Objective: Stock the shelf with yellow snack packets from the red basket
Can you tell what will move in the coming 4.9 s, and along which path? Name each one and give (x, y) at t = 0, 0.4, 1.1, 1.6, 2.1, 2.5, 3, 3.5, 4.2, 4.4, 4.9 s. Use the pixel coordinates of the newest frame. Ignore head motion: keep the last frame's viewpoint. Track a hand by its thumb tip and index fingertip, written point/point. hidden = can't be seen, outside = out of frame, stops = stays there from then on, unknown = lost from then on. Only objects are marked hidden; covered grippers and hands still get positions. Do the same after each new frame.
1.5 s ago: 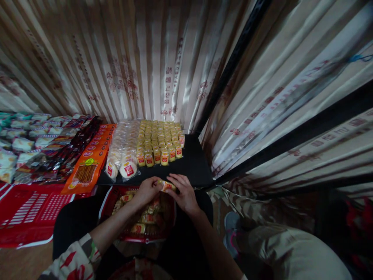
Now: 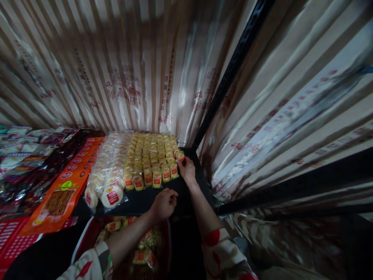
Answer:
left hand: (173, 199)/(179, 197) (172, 200)/(178, 198) (172, 203)/(179, 202) (170, 204)/(177, 204) (165, 211)/(172, 210) (166, 216)/(172, 215) (163, 221)/(170, 220) (163, 223)/(169, 224) (154, 241)/(163, 242) (141, 249)/(149, 250) (102, 238)/(106, 230)
right hand: (178, 160)/(182, 157) (179, 158)/(179, 156) (177, 156)/(180, 151) (178, 156)/(181, 151) (181, 155)/(178, 150) (178, 156)/(183, 151) (181, 167)/(181, 165) (181, 165)/(182, 160) (178, 164)/(183, 155) (181, 167)/(185, 160) (112, 257)/(107, 260)

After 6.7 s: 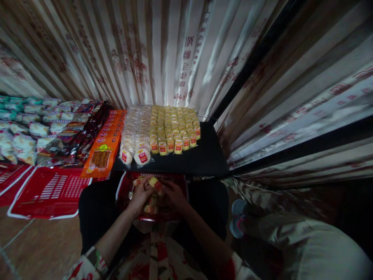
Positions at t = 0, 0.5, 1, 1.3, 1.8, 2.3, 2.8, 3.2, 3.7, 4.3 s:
yellow snack packet with red label: (156, 184) (174, 176) (207, 148) (207, 135) (199, 137) (199, 135) stops
right hand: (161, 186)/(160, 182) (180, 177)/(181, 172) (209, 146)/(210, 139) (209, 133)/(213, 125) (201, 136)/(203, 130) (200, 137)/(200, 134) (199, 137)/(199, 132) (200, 139)/(198, 132) (206, 131)/(203, 127) (209, 126)/(200, 124)

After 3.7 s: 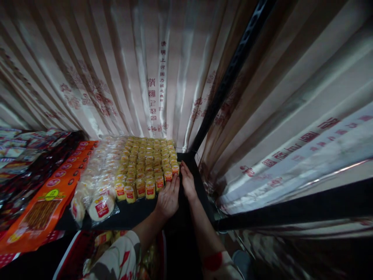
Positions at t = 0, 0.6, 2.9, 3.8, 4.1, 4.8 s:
yellow snack packet with red label: hidden hidden hidden hidden (116, 264) (159, 223)
left hand: (173, 194)/(179, 178) (174, 194)/(177, 178) (134, 275)/(138, 269) (99, 254)/(99, 252) (105, 267)/(111, 251) (149, 243)/(150, 233)
right hand: (182, 167)/(179, 162) (183, 161)/(176, 158) (136, 247)/(131, 249) (114, 268)/(112, 262) (121, 264)/(122, 249) (158, 232)/(161, 217)

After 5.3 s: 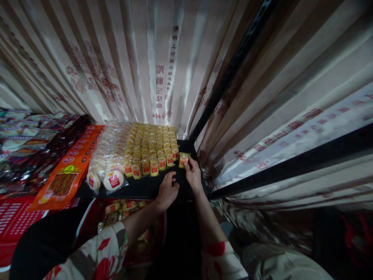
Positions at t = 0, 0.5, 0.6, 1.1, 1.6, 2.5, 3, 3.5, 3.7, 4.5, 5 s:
yellow snack packet with red label: (184, 160) (179, 158) stops
left hand: (175, 184)/(177, 173) (172, 179)/(175, 169) (172, 179)/(175, 168) (171, 180)/(175, 169) (170, 181)/(175, 172) (111, 226)/(114, 224) (112, 220)/(115, 217) (117, 219)/(121, 213) (123, 223)/(127, 216) (133, 214)/(136, 206) (127, 210)/(132, 201)
right hand: (186, 163)/(186, 156) (180, 159)/(180, 153) (179, 160)/(179, 153) (176, 160)/(180, 154) (176, 160)/(182, 152) (120, 232)/(114, 228) (115, 225)/(111, 218) (125, 216)/(126, 213) (129, 221)/(129, 218) (136, 214)/(135, 207) (141, 205)/(140, 196)

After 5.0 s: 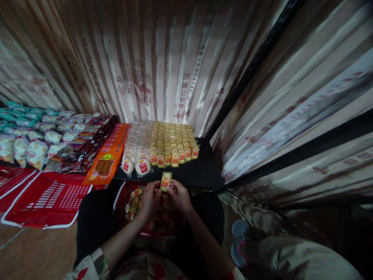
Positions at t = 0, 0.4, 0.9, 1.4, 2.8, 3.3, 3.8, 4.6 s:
yellow snack packet with red label: (166, 181) (179, 173) (191, 160) stops
left hand: (158, 190)/(161, 183) (174, 187)/(177, 175) (192, 177)/(193, 166) (192, 175)/(194, 164) unknown
right hand: (168, 187)/(166, 181) (182, 178)/(181, 171) (194, 164)/(195, 162) (195, 162)/(194, 160) unknown

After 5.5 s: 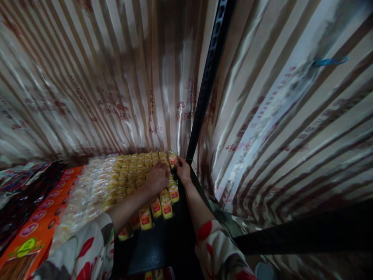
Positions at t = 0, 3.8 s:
yellow snack packet with red label: (173, 160) (160, 166)
left hand: (168, 171)/(170, 170) outside
right hand: (175, 162)/(175, 157) outside

